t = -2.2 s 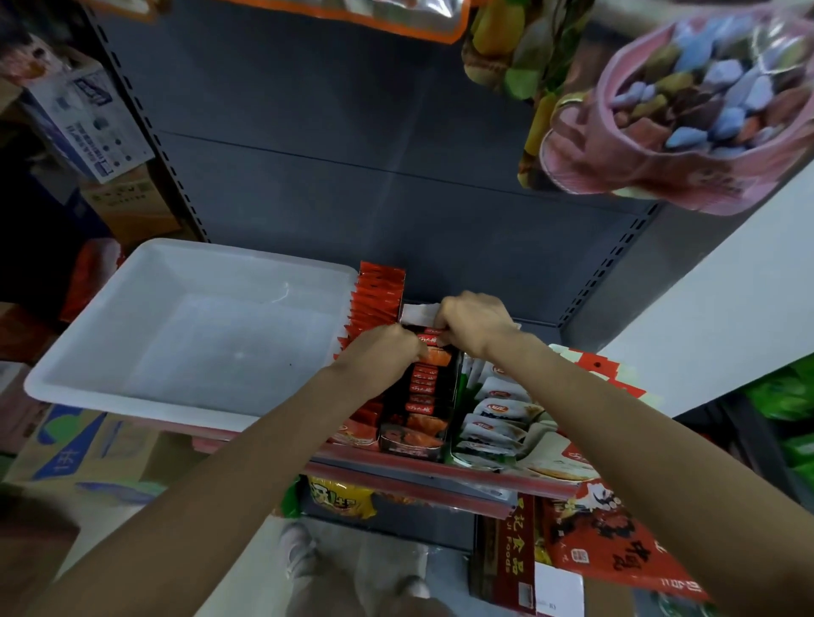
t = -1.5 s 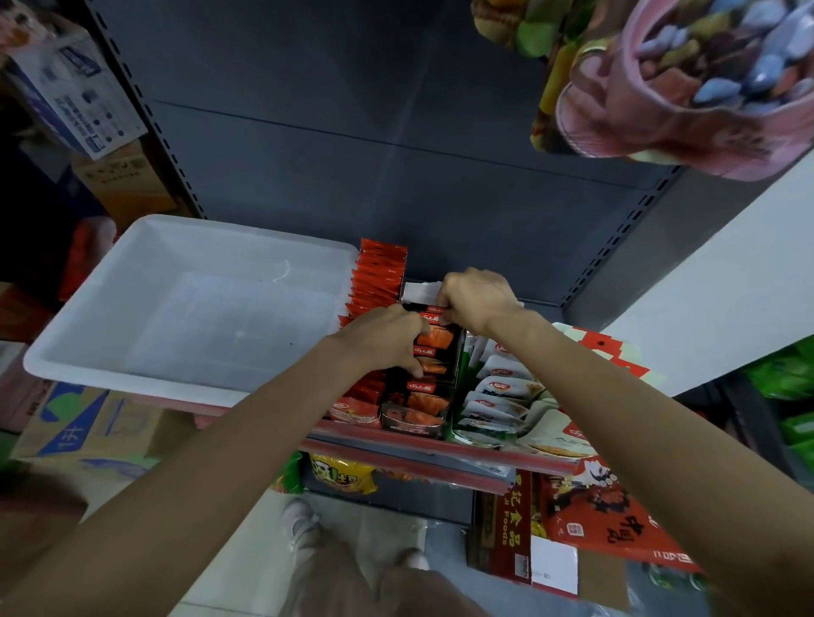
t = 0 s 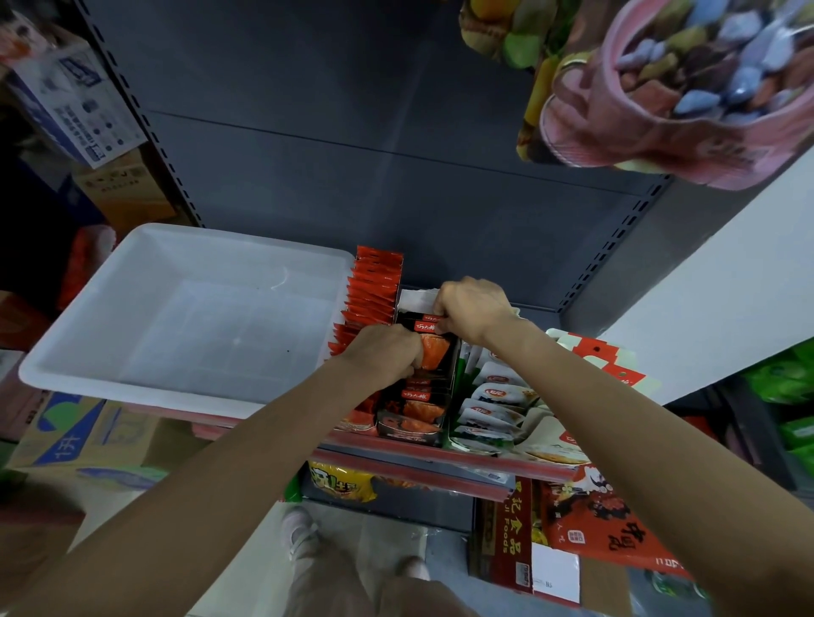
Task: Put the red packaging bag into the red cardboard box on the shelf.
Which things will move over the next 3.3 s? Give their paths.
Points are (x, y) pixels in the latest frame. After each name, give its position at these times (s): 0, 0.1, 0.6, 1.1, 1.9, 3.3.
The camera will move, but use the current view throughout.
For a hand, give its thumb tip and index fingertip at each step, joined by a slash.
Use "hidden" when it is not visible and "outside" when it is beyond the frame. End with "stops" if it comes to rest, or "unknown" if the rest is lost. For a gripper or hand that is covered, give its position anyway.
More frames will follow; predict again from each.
right hand: (434, 322)/(436, 308) (433, 322)/(438, 308) (448, 313)/(431, 314) (439, 343)/(444, 327) (450, 333)/(446, 319) (450, 327)/(443, 314)

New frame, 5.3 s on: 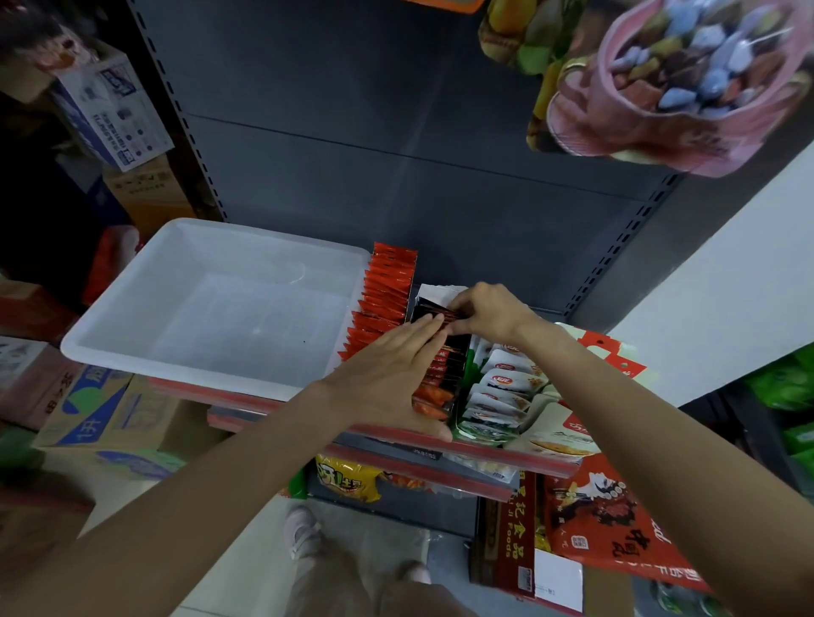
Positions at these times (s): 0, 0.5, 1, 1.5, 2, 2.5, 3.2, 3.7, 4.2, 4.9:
bunch of black and red snack packets: (443, 346) (442, 339) (437, 340) (435, 339) (434, 350) (436, 352) (434, 348) (433, 348) (434, 355) (432, 332)
right hand: (447, 328)/(449, 320) (460, 309)/(451, 299) (459, 298)/(447, 289) (464, 323)/(449, 307) (436, 404)/(456, 350) (427, 400)/(449, 340) (422, 371)/(444, 309) (422, 389)/(449, 320) (415, 392)/(449, 309) (487, 352)/(513, 305)

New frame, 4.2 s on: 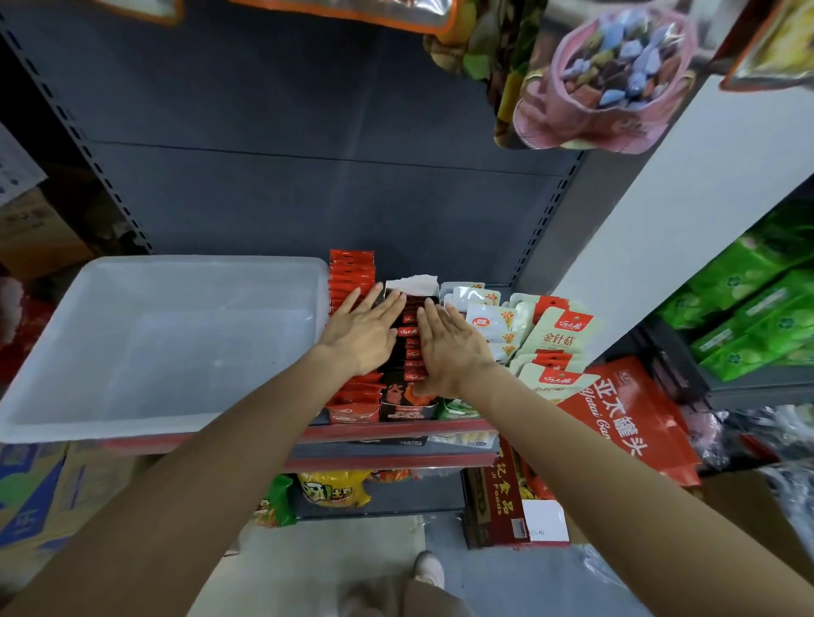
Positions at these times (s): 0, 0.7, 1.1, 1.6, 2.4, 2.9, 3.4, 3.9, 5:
bunch of black and red snack packets: (411, 346) (404, 322) stops
bunch of white and green snack packets: (481, 331) (481, 331) (481, 331) (502, 336) (492, 335) (492, 335) (494, 336) (492, 337) (487, 338)
left hand: (396, 323)/(401, 285) (439, 337)/(426, 300) (460, 304)/(461, 279) (498, 341)/(480, 289) (485, 350)/(481, 321) (486, 357)/(462, 297) (492, 356)/(465, 321) (486, 363)/(464, 322) (486, 363)/(467, 323)
right hand: (405, 384)/(420, 300) (466, 332)/(478, 285) (504, 304)/(496, 273) (500, 291)/(486, 275) (482, 286)/(483, 290) (483, 283)/(478, 289) (477, 288)/(474, 289) (482, 279)/(478, 284) (478, 300)/(474, 300)

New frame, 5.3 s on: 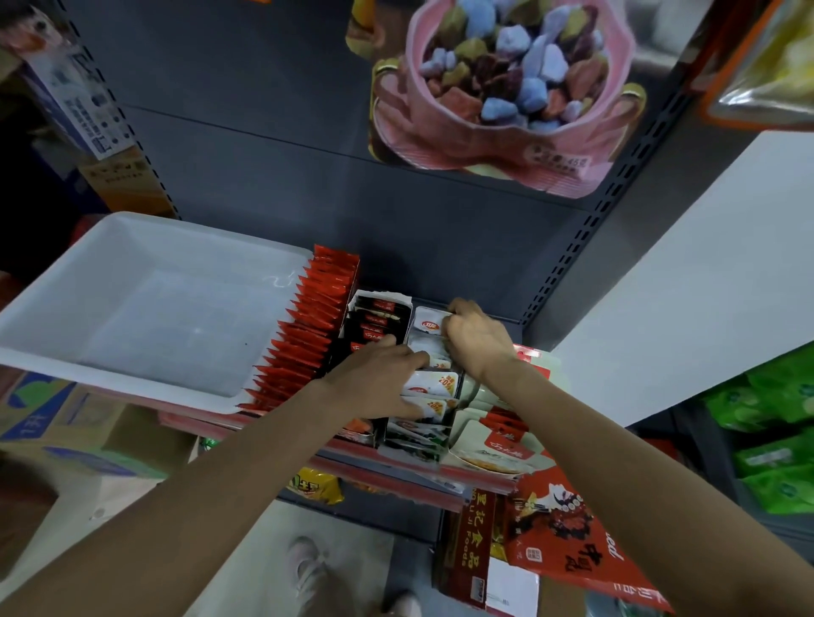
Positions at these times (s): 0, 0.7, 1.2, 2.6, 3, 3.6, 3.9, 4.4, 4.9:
left hand: (430, 407)/(430, 358) (429, 402)/(428, 344) (429, 399)/(432, 351) (415, 409)/(420, 374) (410, 413)/(415, 381) (404, 409)/(410, 379) (411, 408)/(431, 370) (414, 405)/(431, 361) (413, 415)/(426, 381)
right hand: (459, 334)/(454, 329) (455, 330)/(454, 327) (446, 335)/(443, 325) (457, 359)/(443, 356) (451, 346)/(459, 348) (439, 356)/(439, 359) (444, 336)/(436, 328) (442, 356)/(436, 364) (437, 353)/(438, 343)

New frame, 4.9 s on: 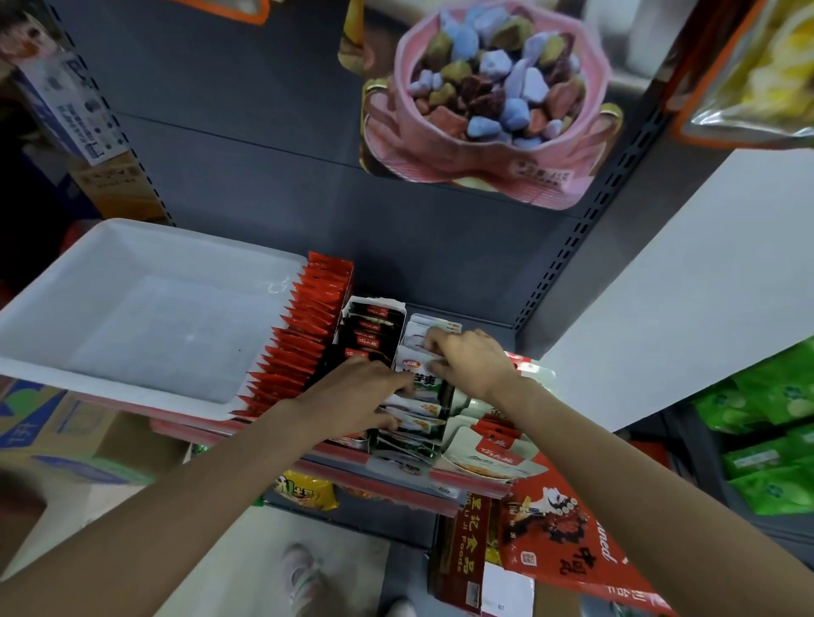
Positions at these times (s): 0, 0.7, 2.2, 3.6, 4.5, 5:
left hand: (407, 420)/(420, 386) (403, 411)/(427, 366) (405, 397)/(421, 365) (409, 396)/(425, 370) (393, 414)/(417, 371) (381, 426)/(408, 409)
right hand: (431, 359)/(431, 349) (424, 375)/(420, 360) (428, 361)/(444, 369) (435, 355)/(434, 354) (432, 369)/(435, 362) (425, 378)/(429, 370)

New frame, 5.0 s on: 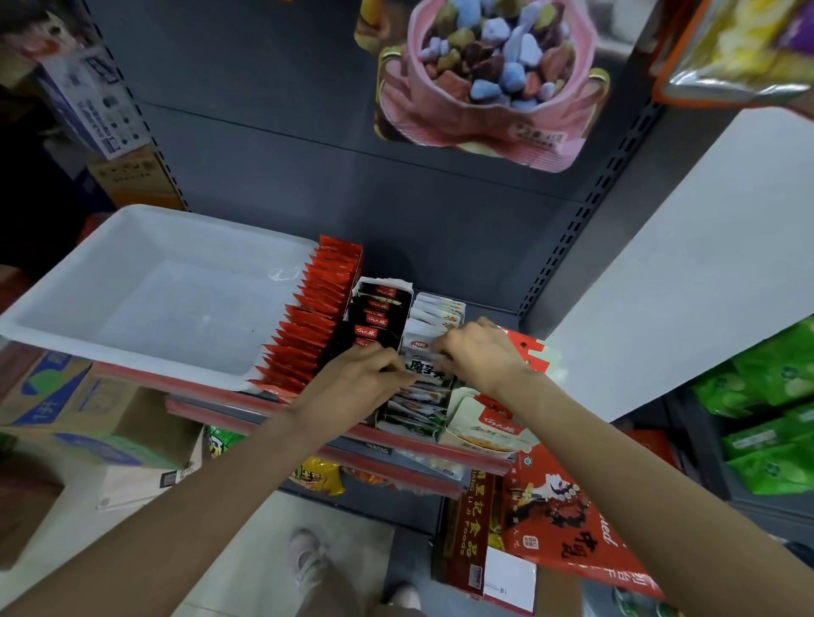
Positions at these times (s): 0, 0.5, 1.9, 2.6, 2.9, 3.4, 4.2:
left hand: (388, 397)/(414, 381) (396, 376)/(406, 339) (393, 445)/(414, 370) (430, 424)/(433, 330) (434, 420)/(438, 322) stops
right hand: (430, 353)/(434, 347) (423, 347)/(427, 337) (446, 382)/(441, 389) (464, 320)/(453, 291) (455, 320)/(448, 308) (437, 317)/(440, 315) (448, 320)/(445, 319)

